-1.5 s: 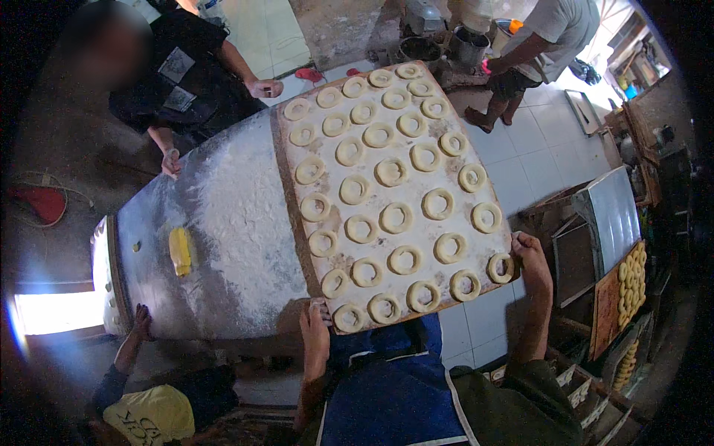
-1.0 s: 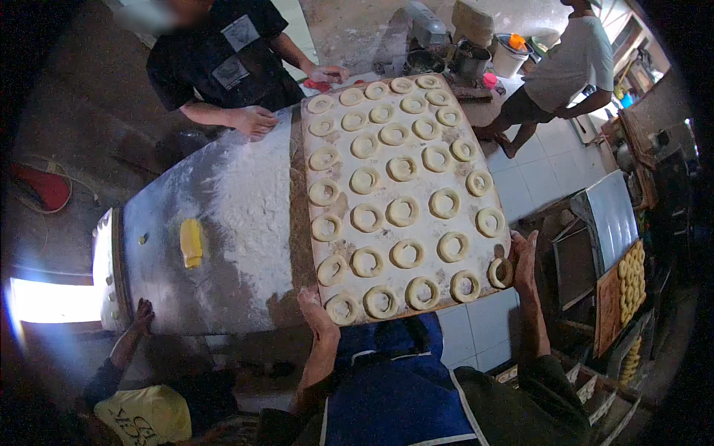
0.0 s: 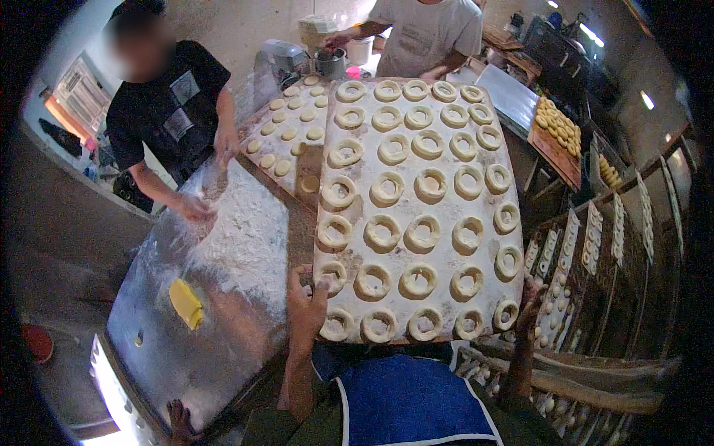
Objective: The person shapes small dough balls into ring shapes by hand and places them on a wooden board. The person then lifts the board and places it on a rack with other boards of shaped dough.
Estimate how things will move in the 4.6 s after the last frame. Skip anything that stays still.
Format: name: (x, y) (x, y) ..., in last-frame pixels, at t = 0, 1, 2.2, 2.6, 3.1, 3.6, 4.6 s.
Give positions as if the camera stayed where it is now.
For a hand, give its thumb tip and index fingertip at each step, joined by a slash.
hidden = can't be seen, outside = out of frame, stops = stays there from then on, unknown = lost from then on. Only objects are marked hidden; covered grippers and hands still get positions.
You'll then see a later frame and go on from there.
wooden board of dough rings: (417, 206) (480, 183) (468, 105) (491, 113) (509, 109) hidden hidden
left hand: (326, 280)/(314, 272) (358, 145)/(364, 141) (471, 63)/(493, 79) (485, 79)/(503, 101) (481, 103)/(492, 115) (312, 103)/(316, 95) (182, 100)/(181, 96)
right hand: (551, 281)/(522, 270) (480, 383)/(475, 354) (329, 201)/(323, 219) (296, 221)/(306, 255) (357, 206)/(373, 227) (323, 90)/(319, 92) (193, 88)/(194, 85)

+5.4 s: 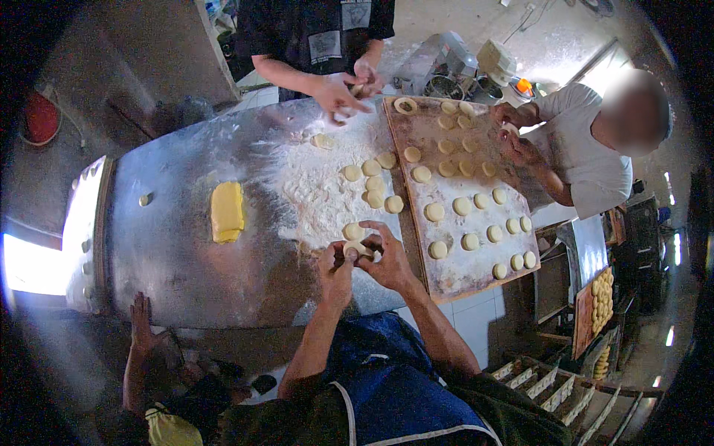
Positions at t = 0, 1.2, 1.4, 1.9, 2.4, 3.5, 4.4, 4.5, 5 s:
small dough piece: (356, 251) (406, 266) (416, 280) (443, 315) (467, 349) (468, 358) stops
small dough piece: (438, 250) (438, 250) (438, 250) (438, 250) (438, 250) (394, 312) (381, 297) (379, 297) (421, 285)
left hand: (353, 250)/(348, 244) (397, 262)/(397, 254) (409, 271)/(410, 264) (431, 267)/(426, 254) (445, 331)/(439, 322) (412, 334)/(403, 324) (374, 314)/(372, 300) (382, 322)/(379, 302) (427, 312)/(422, 304)
right hand: (361, 255)/(364, 224) (408, 266)/(405, 272) (410, 278)/(405, 272) (440, 278)/(438, 272) (469, 356)/(470, 348) (451, 331)/(451, 319) (379, 325)/(383, 300) (392, 324)/(386, 304) (449, 295)/(435, 309)

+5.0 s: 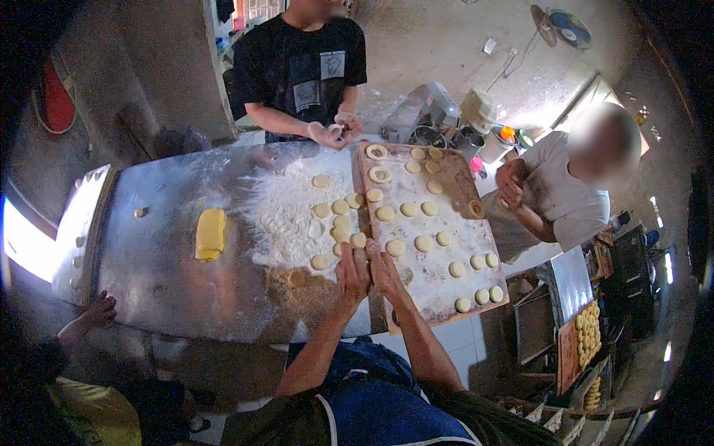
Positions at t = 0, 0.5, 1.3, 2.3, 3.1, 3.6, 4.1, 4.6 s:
small dough piece: (364, 256) (387, 262) (391, 280) hidden hidden hidden (404, 303) (404, 303)
small dough piece: (424, 243) (424, 243) (427, 240) (324, 234) (339, 246) (361, 252) (332, 297) (403, 317)
left hand: (357, 257)/(354, 252) (381, 262)/(377, 254) (385, 277)/(380, 268) (338, 267)/(331, 262) (340, 251)/(337, 233) (356, 250)/(351, 244) (324, 293)/(329, 295) (374, 306)/(377, 304)
right hand: (374, 243)/(368, 262) (400, 258)/(396, 281) (417, 252)/(420, 239) (327, 239)/(331, 227) (352, 240)/(344, 230) (371, 243)/(363, 235) (337, 281)/(331, 271) (397, 304)/(388, 314)

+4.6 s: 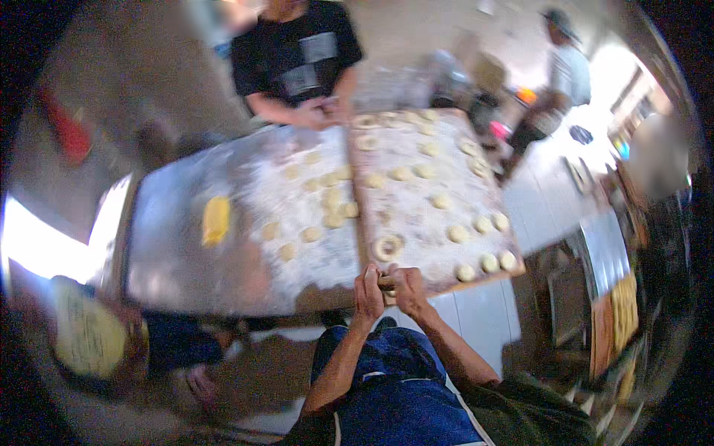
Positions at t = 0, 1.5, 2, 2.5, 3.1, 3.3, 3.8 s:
small dough piece: (386, 281) hidden hidden (438, 279) (438, 279) (438, 279) hidden
small dough piece: hidden (328, 205) (311, 225) (330, 227) (387, 249) (406, 252) (424, 265)
left hand: (367, 272)/(374, 270) (299, 260)/(294, 255) (306, 226)/(311, 222) (308, 221)/(315, 218) (365, 229)/(380, 235) (385, 234)/(398, 238) (415, 253)/(411, 250)
right hand: (391, 270)/(385, 280) (325, 202)/(328, 192) (309, 233)/(316, 218) (343, 210)/(346, 200) (389, 236)/(382, 240) (405, 238)/(407, 256) (426, 254)/(426, 261)

